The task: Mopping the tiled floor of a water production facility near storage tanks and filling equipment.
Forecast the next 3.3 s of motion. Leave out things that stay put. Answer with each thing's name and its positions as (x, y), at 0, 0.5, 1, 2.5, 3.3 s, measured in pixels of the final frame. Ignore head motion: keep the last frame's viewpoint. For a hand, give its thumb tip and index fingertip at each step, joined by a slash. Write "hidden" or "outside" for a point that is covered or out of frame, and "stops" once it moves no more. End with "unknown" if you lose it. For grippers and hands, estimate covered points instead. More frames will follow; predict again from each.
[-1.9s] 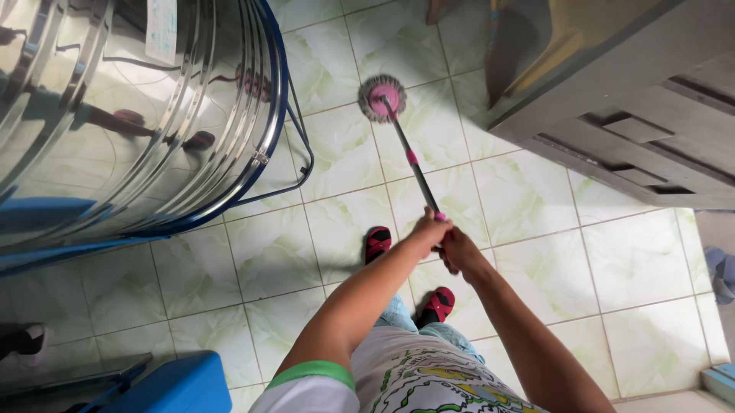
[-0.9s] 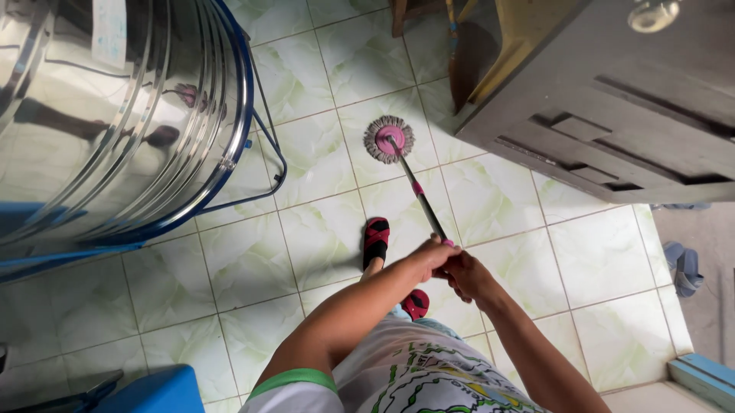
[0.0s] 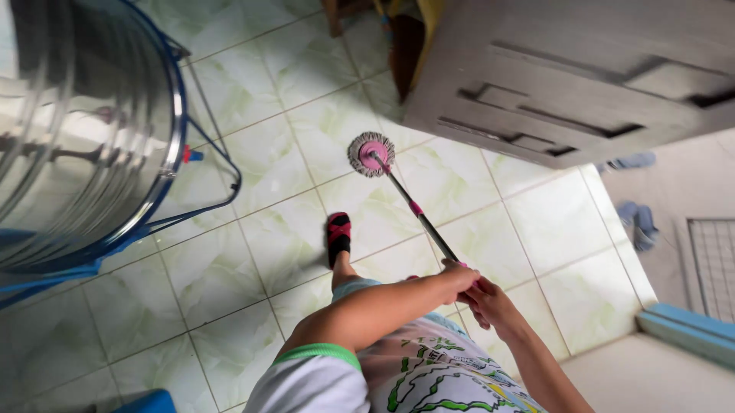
pink spin mop with metal handle: (416, 209) (417, 218) (378, 116) (526, 349) (384, 268)
left hand: (479, 269)/(466, 268) (460, 279)/(460, 286) (415, 180)/(410, 180) (460, 344)/(451, 347) (307, 230)/(300, 225)
right hand: (468, 285)/(462, 288) (445, 295)/(440, 292) (397, 191)/(396, 197) (458, 334)/(465, 342) (317, 216)/(323, 221)

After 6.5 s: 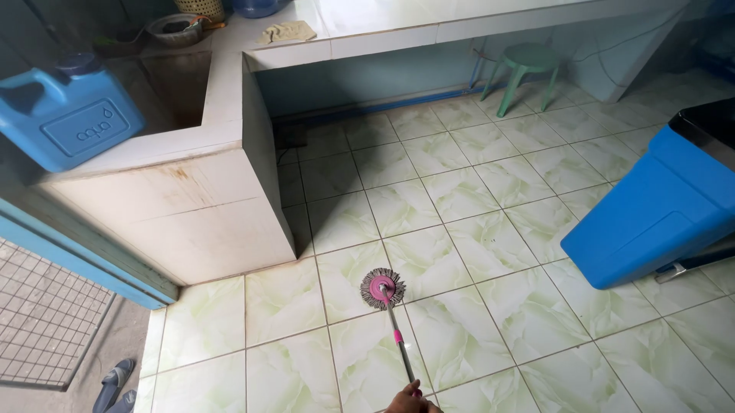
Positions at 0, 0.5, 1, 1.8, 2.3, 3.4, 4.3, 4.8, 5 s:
pink spin mop with metal handle: (397, 336) (422, 403) outside (365, 327) (372, 327) outside (352, 316) outside outside

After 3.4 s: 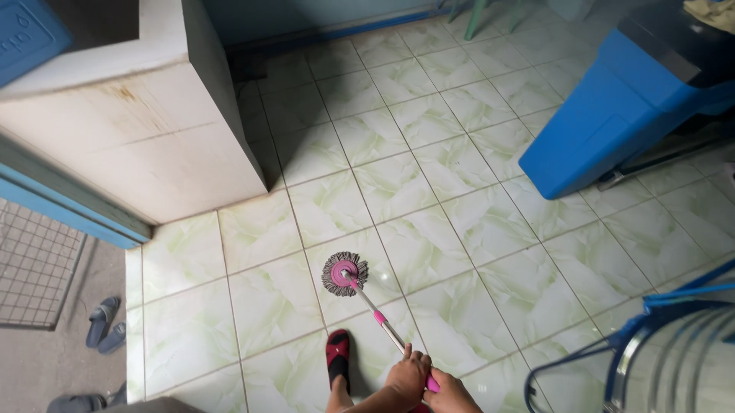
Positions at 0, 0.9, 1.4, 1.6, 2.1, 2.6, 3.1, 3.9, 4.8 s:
pink spin mop with metal handle: (379, 317) (328, 215) (420, 317) (425, 331) (398, 265) (359, 184) (390, 223) (417, 259) (376, 168)
left hand: (421, 385)/(421, 363) (364, 268)/(365, 259) (484, 403)/(480, 385) outside/(487, 405) (441, 346)/(443, 328) (383, 242)/(389, 230) (427, 290)/(429, 277) (442, 338)/(451, 315) (400, 225)/(405, 212)
right hand: (426, 392)/(424, 374) (355, 265)/(357, 262) (477, 403)/(481, 412) outside (438, 344)/(439, 345) (378, 236)/(379, 237) (421, 282)/(422, 287) (441, 330)/(445, 328) (392, 214)/(394, 212)

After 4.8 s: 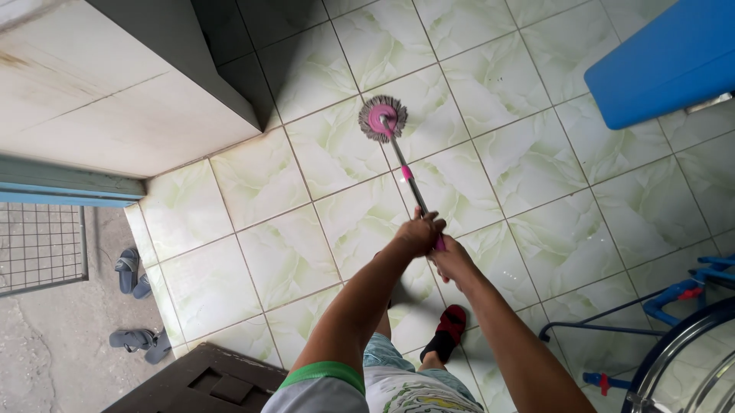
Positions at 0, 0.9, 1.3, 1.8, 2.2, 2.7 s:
pink spin mop with metal handle: (407, 173) (491, 285) (458, 198) (426, 97) (461, 137) (525, 205)
left hand: (434, 244)/(441, 226) (534, 355)/(538, 337) (495, 269)/(500, 254) (460, 159)/(463, 154) (504, 208)/(506, 194) (576, 276)/(572, 259)
right hand: (428, 252)/(431, 249) (540, 366)/(543, 370) (495, 275)/(500, 277) (459, 158)/(462, 157) (511, 203)/(513, 203) (590, 279)/(588, 279)

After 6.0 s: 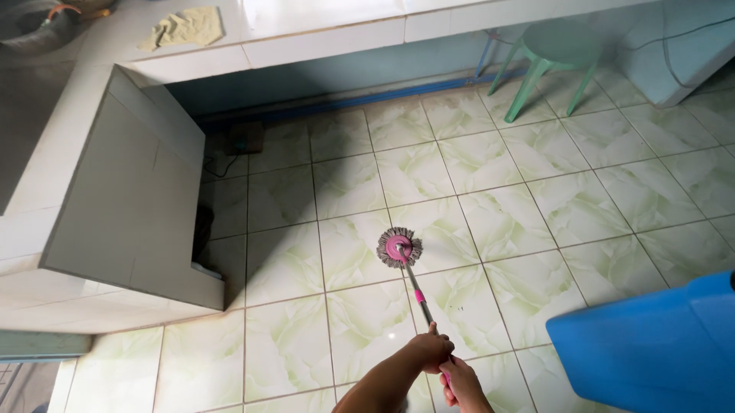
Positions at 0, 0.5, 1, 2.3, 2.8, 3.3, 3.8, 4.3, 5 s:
pink spin mop with metal handle: (419, 296) (467, 405) (476, 397) (466, 289) (509, 322) (473, 241) (475, 264) (472, 299) (425, 187)
left hand: (442, 367)/(445, 356) outside outside (501, 368)/(504, 357) outside/(557, 384) (487, 307)/(494, 287) (495, 347)/(503, 324) (514, 380)/(515, 356) (449, 240)/(450, 226)

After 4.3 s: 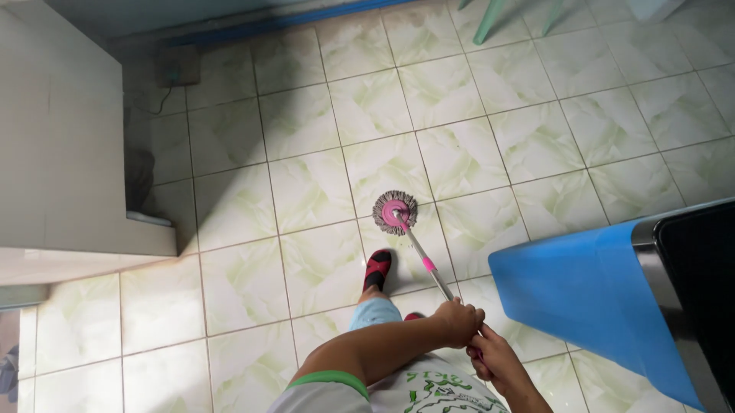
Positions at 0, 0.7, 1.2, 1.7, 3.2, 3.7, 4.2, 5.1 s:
pink spin mop with metal handle: (428, 264) (379, 142) (379, 181) (393, 251) (361, 270) (358, 296) (315, 213) (317, 321)
left hand: (468, 339)/(470, 316) (407, 199)/(408, 183) (407, 241)/(409, 228) (440, 321)/(435, 301) (400, 347)/(401, 323) (390, 363)/(393, 337) (338, 271)/(344, 248) (352, 397)/(353, 364)
right hand: (471, 337)/(464, 328) (398, 188)/(395, 185) (403, 240)/(402, 229) (437, 314)/(431, 304) (397, 348)/(396, 331) (390, 368)/(385, 352) (333, 268)/(329, 264) (351, 392)/(354, 367)

